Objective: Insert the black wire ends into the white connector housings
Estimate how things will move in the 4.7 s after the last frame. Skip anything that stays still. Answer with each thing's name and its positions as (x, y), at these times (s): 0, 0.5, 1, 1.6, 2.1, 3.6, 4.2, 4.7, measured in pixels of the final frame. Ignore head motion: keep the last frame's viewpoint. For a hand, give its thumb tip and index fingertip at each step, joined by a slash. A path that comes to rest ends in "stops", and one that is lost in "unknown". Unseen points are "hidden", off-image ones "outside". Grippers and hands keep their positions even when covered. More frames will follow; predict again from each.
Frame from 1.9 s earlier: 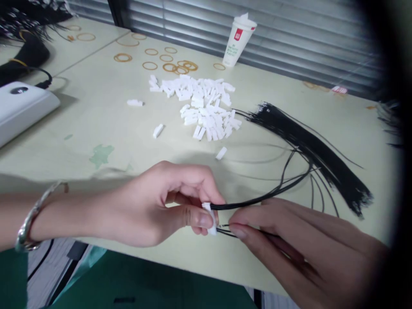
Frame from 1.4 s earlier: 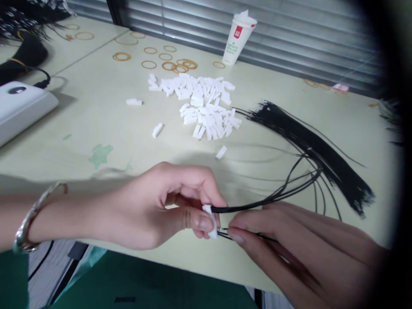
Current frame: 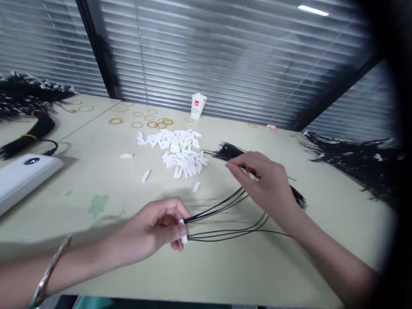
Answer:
white connector housing with black wires attached: (183, 231) (183, 226) (184, 219) (182, 215) (184, 215) (198, 189) (193, 213) (194, 217)
single black wire: (241, 230) (254, 227) (257, 218) hidden hidden hidden hidden hidden
black wire with metal tip: hidden (249, 161) (246, 173) (236, 211) (230, 211) (221, 196) (216, 214) (211, 210)
left hand: (192, 225)/(188, 225) (191, 221)/(186, 218) (188, 217)/(187, 210) (179, 219)/(171, 212) (188, 229)/(174, 230) (150, 220)/(161, 200) (189, 225)/(200, 197) (190, 210)/(196, 204)
right hand: (232, 169)/(229, 171) (217, 149)/(218, 145) unknown

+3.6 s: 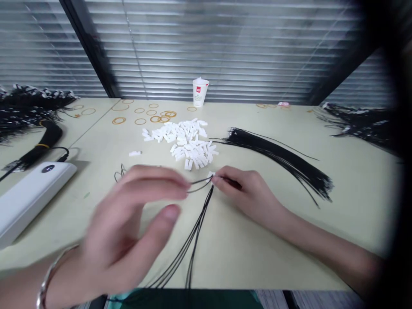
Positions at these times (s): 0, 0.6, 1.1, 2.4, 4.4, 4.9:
white connector housing with black wires attached: (212, 179) (210, 205) (211, 208) (202, 202) (206, 211) (206, 212)
black wire with metal tip: (237, 185) (235, 203) (229, 200) (244, 210) hidden hidden
left hand: (168, 217)/(177, 195) (208, 217)/(215, 188) (207, 202)/(212, 195) (203, 201)/(209, 200) (207, 208)/(208, 209) (208, 209)/(208, 210)
right hand: (215, 180)/(218, 189) (211, 203)/(210, 217) (212, 203)/(213, 221) (221, 209)/(225, 210) unknown

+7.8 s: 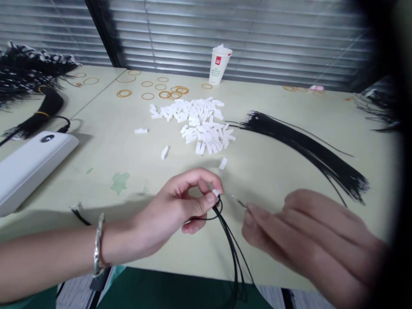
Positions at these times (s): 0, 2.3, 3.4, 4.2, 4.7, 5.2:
white connector housing with black wires attached: (215, 200) (228, 221) (214, 189) (220, 201) (222, 202) (223, 207)
black wire with metal tip: hidden (239, 224) (261, 183) (277, 180) (287, 183) (283, 182)
black wire with metal tip: hidden hidden (241, 200) (238, 198) (237, 200) (232, 200)
left hand: (218, 192)/(217, 191) (229, 215)/(227, 222) (217, 187)/(213, 185) (223, 196)/(221, 196) (225, 199)/(221, 197) (228, 202)/(223, 204)

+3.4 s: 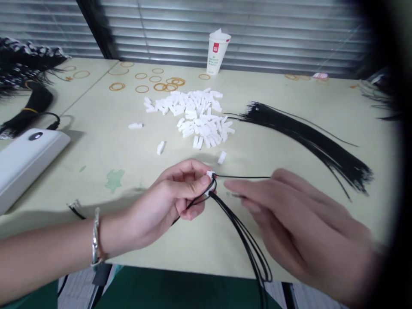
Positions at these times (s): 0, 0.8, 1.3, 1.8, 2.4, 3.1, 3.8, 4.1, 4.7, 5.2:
white connector housing with black wires attached: (210, 185) (217, 197) (219, 198) (220, 204) (209, 184) (209, 184) (204, 180) (207, 184) (211, 190) (211, 191)
black wire with metal tip: (261, 177) (278, 173) (289, 177) (284, 175) (315, 170) (311, 174) (274, 185) (295, 164) (299, 161) (310, 166)
black wire with metal tip: (239, 196) (237, 193) (235, 195) (230, 196) (329, 193) (338, 199) (346, 213) (338, 181) (330, 182) (327, 174)
thin black wire: hidden hidden hidden hidden (291, 125) (318, 119) (271, 184) (230, 187) (225, 186) (225, 185)
left hand: (214, 182)/(210, 181) (220, 191)/(218, 192) (222, 195)/(218, 193) (225, 198)/(220, 200) (212, 175)/(210, 177) (213, 178)/(209, 179) (207, 174)/(205, 176) (207, 180)/(207, 181) (211, 186)/(210, 185) (212, 185)/(211, 184)
right hand: (252, 205)/(230, 196) (247, 204)/(241, 195) (246, 208)/(237, 208) (243, 207)/(233, 206) (233, 116)/(235, 113) (291, 26)/(282, 32) (241, 176)/(238, 184) (242, 208)/(232, 212) (235, 197)/(228, 193) (249, 201)/(235, 206)

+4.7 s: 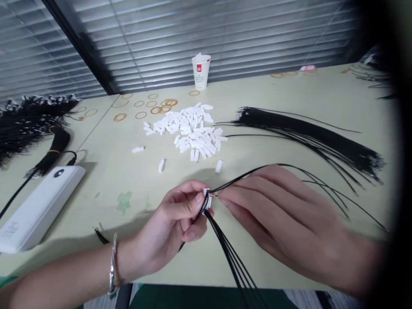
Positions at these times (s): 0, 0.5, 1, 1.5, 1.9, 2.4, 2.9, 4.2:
white connector housing with black wires attached: (207, 201) (208, 202) (212, 206) (213, 206) (213, 203) (213, 203) (218, 210) (173, 158)
black wire with metal tip: (280, 164) (289, 168) (283, 172) (278, 169) (291, 176) (297, 179) (304, 183) hidden
black wire with metal tip: (309, 181) (305, 174) (295, 188) (292, 180) (302, 184) (313, 190) (312, 186) hidden
thin black wire: (219, 196) (217, 195) (223, 196) (222, 197) (243, 197) (241, 199) (246, 205) hidden
left hand: (207, 197)/(207, 196) (207, 196)/(207, 195) (215, 202)/(211, 202) (216, 203)/(213, 207) (216, 199)/(218, 210) (217, 201)/(217, 206) (221, 208)/(225, 209) (172, 151)/(178, 152)
right hand: (229, 205)/(222, 202) (237, 208)/(230, 214) (237, 206)/(229, 210) (238, 214)/(228, 211) (235, 203)/(217, 197) (235, 201)/(223, 204) (221, 212)/(222, 209) (225, 189)/(224, 215)

